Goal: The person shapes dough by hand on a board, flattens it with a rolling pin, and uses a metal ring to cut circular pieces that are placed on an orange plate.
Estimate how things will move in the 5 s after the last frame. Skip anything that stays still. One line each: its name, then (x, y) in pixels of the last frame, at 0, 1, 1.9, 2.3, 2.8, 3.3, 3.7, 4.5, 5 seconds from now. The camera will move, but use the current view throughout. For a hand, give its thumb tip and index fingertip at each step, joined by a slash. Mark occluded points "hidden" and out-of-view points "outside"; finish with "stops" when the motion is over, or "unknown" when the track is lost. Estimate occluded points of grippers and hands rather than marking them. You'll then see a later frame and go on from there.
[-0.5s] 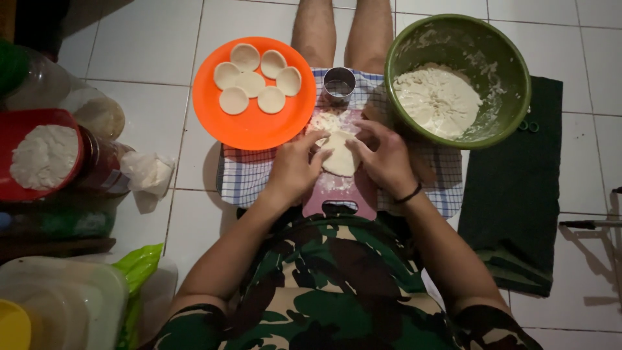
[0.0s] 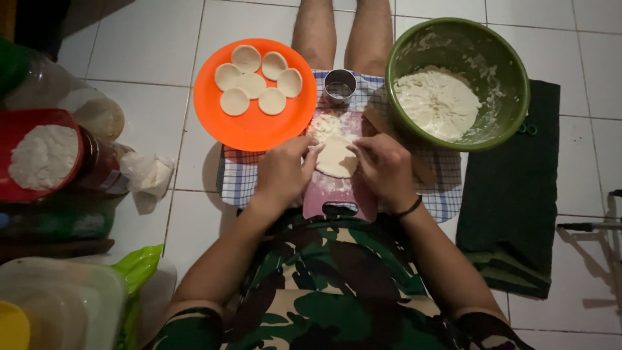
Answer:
metal ring cutter: (340, 87) (340, 85) (343, 146) (343, 152) stops
left hand: (319, 153)/(318, 144) (339, 105)/(327, 99) (338, 169)/(333, 155) (326, 155)/(328, 143) stops
right hand: (348, 148)/(351, 143) (340, 191)/(327, 168) (348, 163)/(353, 154) (351, 162)/(355, 158) (351, 161)/(353, 157) (350, 160)/(353, 155) (348, 160)/(351, 154) (357, 154)/(357, 145) (350, 153)/(348, 138)

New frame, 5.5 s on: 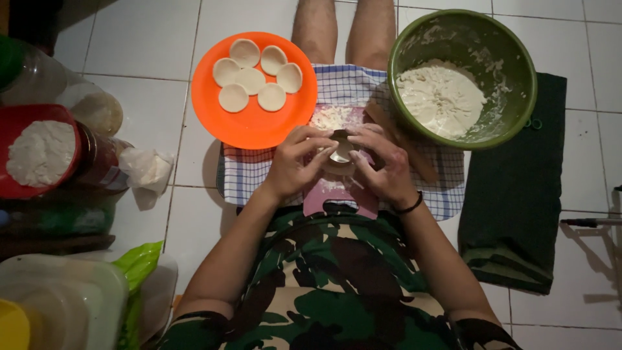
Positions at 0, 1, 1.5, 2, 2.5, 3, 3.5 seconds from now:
left hand: (334, 150)/(336, 145) (334, 151)/(336, 148) (328, 146)/(332, 138) (296, 136)/(299, 132) (304, 133)/(307, 129) (320, 138)/(321, 139) (315, 151)/(318, 149)
right hand: (347, 151)/(348, 136) (351, 154)/(344, 150) (350, 150)/(344, 144) (329, 153)/(338, 125) (330, 158)/(335, 135) (332, 158)/(329, 136) (329, 171)/(332, 158)

